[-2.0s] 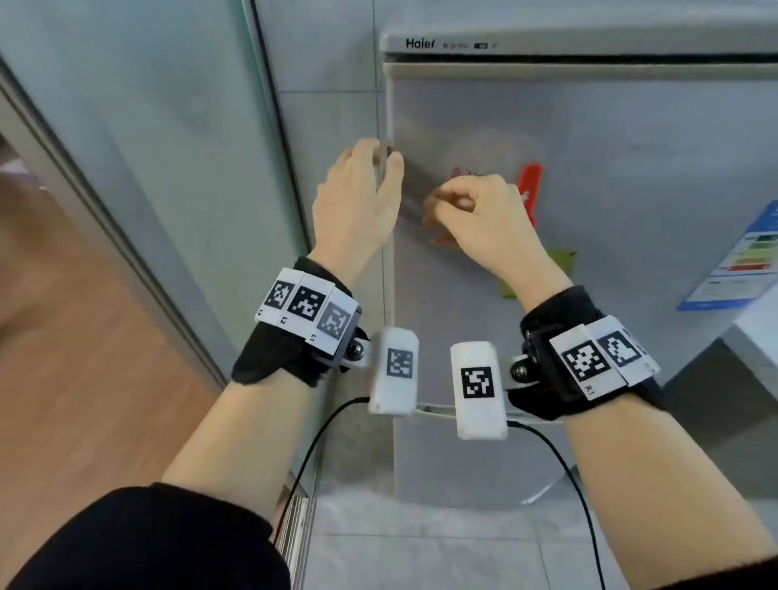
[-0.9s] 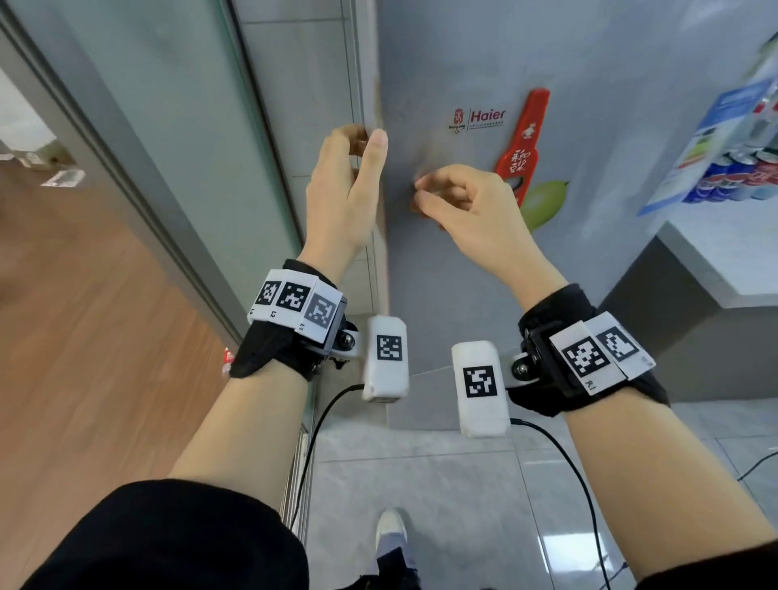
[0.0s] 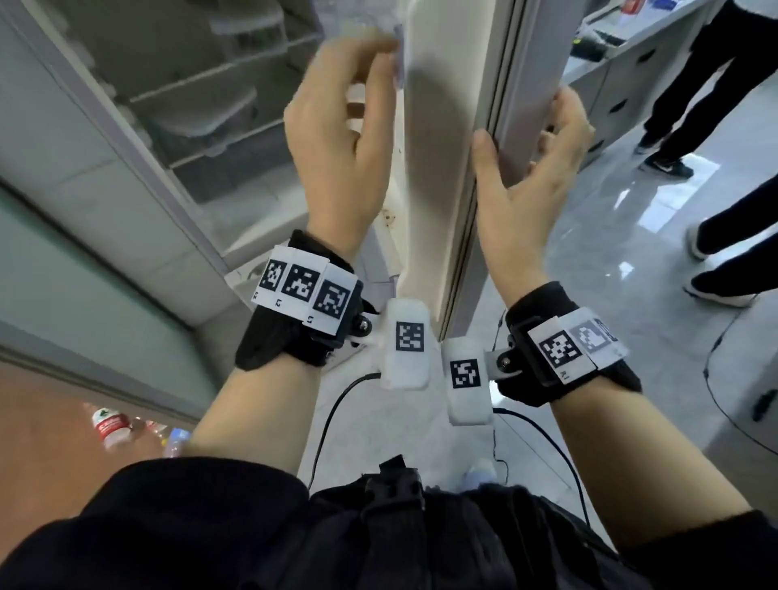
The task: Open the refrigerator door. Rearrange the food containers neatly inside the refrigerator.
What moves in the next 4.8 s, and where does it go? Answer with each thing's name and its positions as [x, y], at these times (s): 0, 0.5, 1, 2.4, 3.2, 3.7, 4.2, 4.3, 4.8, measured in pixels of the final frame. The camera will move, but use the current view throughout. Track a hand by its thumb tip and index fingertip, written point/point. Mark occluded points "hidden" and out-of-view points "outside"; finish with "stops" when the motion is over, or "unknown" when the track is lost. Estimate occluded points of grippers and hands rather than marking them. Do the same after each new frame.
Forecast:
grey refrigerator door: [468, 146] [505, 118] [472, 75] [468, 87] stops
left hand: [373, 65]/[389, 55] [616, 21]/outside outside [628, 11]/[625, 11] [327, 98]/[332, 98] [249, 47]/[248, 46] outside outside outside
right hand: [486, 131]/[554, 99] [661, 105]/[719, 64] [660, 60]/[681, 35] [613, 49]/[601, 48] [351, 101]/[341, 103] [281, 43]/[274, 42] outside/[249, 0] outside outside

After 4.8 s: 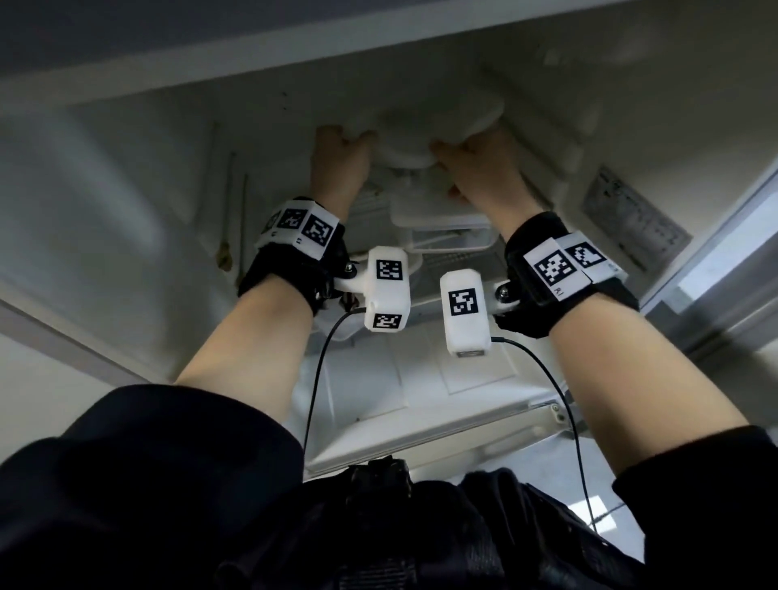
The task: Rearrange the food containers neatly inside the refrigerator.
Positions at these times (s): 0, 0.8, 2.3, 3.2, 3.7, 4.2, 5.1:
clear lidded food container: [423, 128] [527, 213] [487, 268] [495, 260] [497, 266] stops
clear lidded food container: [440, 209] [440, 209] [440, 209] [440, 209] [440, 209] [448, 186] [492, 172]
left hand: [382, 134]/[374, 152] [470, 235]/[438, 244] [468, 278]/[460, 281] [478, 276]/[481, 276] [479, 258]/[486, 267] [434, 238]/[425, 192] [495, 216]/[480, 180]
right hand: [431, 138]/[438, 160] [611, 238]/[629, 261] [529, 296]/[524, 297] [507, 295]/[517, 269] [538, 228]/[531, 219] [491, 223]/[495, 190] [538, 217]/[542, 174]

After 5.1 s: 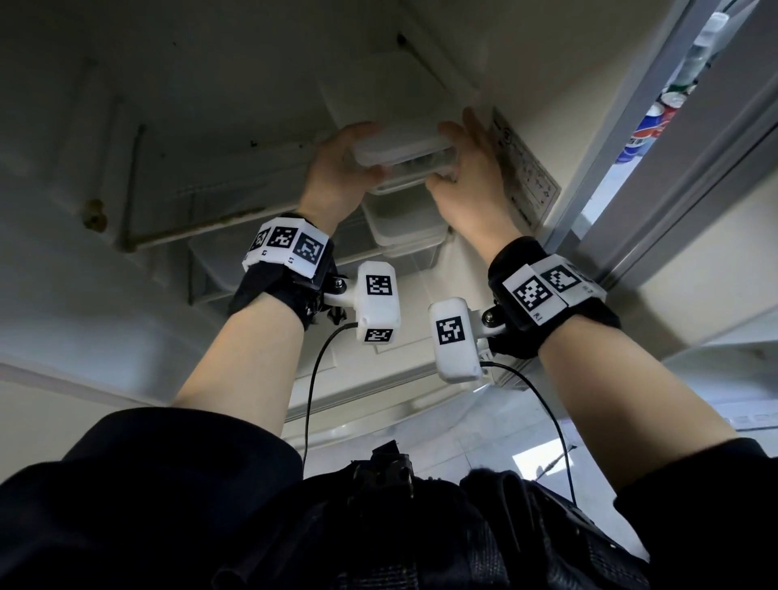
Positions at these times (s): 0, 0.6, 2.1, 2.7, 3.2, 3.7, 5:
clear lidded food container: [391, 119] [392, 117] [403, 134] stops
clear lidded food container: [221, 255] [221, 255] [265, 266] [299, 303] [336, 351] [273, 216] [268, 141]
left hand: [389, 169]/[376, 128] [391, 179]/[375, 126] [282, 304]/[279, 317] [264, 321]/[274, 347] [279, 350]/[297, 403] [272, 253]/[221, 196] [301, 193]/[284, 164]
right hand: [434, 169]/[441, 122] [431, 175]/[435, 130] [288, 282]/[302, 300] [332, 304]/[339, 315] [397, 316]/[393, 326] [328, 199]/[338, 214] [395, 171]/[388, 171]

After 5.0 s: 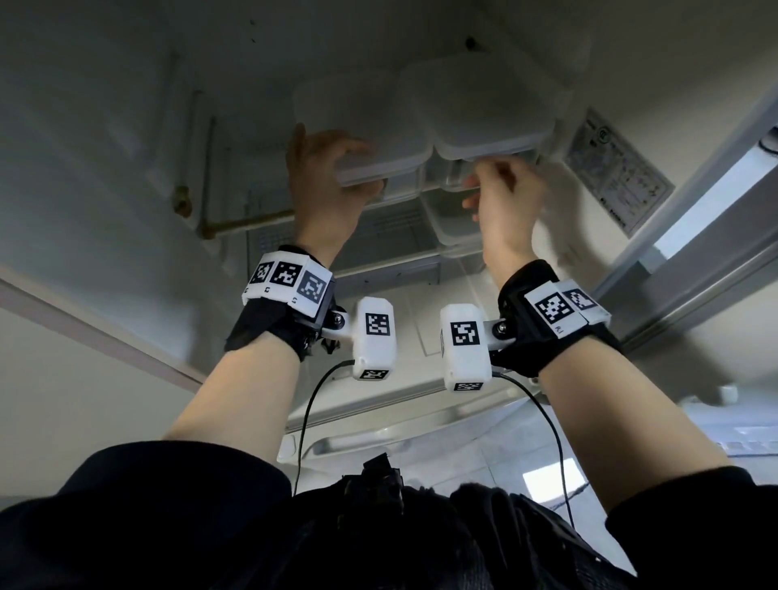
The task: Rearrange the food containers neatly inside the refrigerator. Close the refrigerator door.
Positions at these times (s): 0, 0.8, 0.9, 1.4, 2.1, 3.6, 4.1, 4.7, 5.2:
clear lidded food container: [452, 219] [452, 219] [452, 219] [452, 219] [469, 215] [466, 209] [467, 205] [467, 205] hidden
clear lidded food container: [478, 112] [470, 104] [470, 101] [468, 96] [485, 124] [485, 124] hidden hidden hidden
clear lidded food container: [362, 131] [367, 120] [366, 117] [363, 113] [360, 145] [360, 145] [360, 145] hidden hidden
left hand: [384, 185]/[369, 156] [392, 178]/[372, 156] [391, 177]/[374, 154] [384, 170]/[368, 151] [405, 214]/[402, 172] [417, 226]/[422, 177] [575, 386]/[596, 362] outside outside
right hand: [480, 168]/[475, 167] [481, 157]/[479, 132] [479, 154]/[478, 129] [474, 146]/[473, 125] [482, 251]/[467, 226] [475, 259]/[463, 230] [637, 425]/[616, 413] outside outside

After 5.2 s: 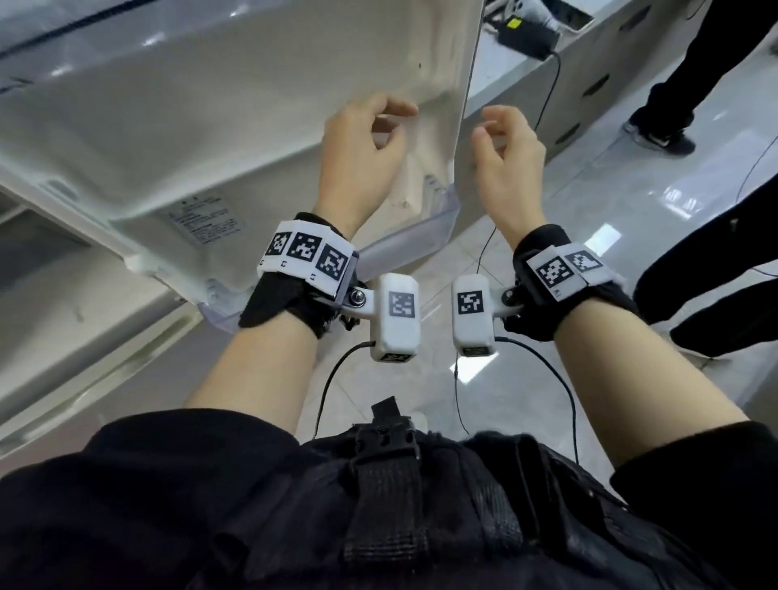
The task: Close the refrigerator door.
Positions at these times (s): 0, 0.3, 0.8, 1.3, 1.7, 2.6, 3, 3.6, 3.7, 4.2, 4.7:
grey refrigerator door: [255, 134] [255, 134] [284, 158] [339, 210] [368, 282] [118, 547] outside outside outside outside outside
left hand: [395, 131]/[417, 117] [449, 66]/[452, 64] [483, 89]/[480, 76] [519, 193]/[521, 185] [540, 327]/[568, 337] outside outside outside outside outside outside
right hand: [484, 132]/[479, 116] [492, 49]/[493, 33] [493, 39]/[475, 39] [533, 122]/[539, 112] [538, 318]/[549, 265] outside outside outside outside outside outside

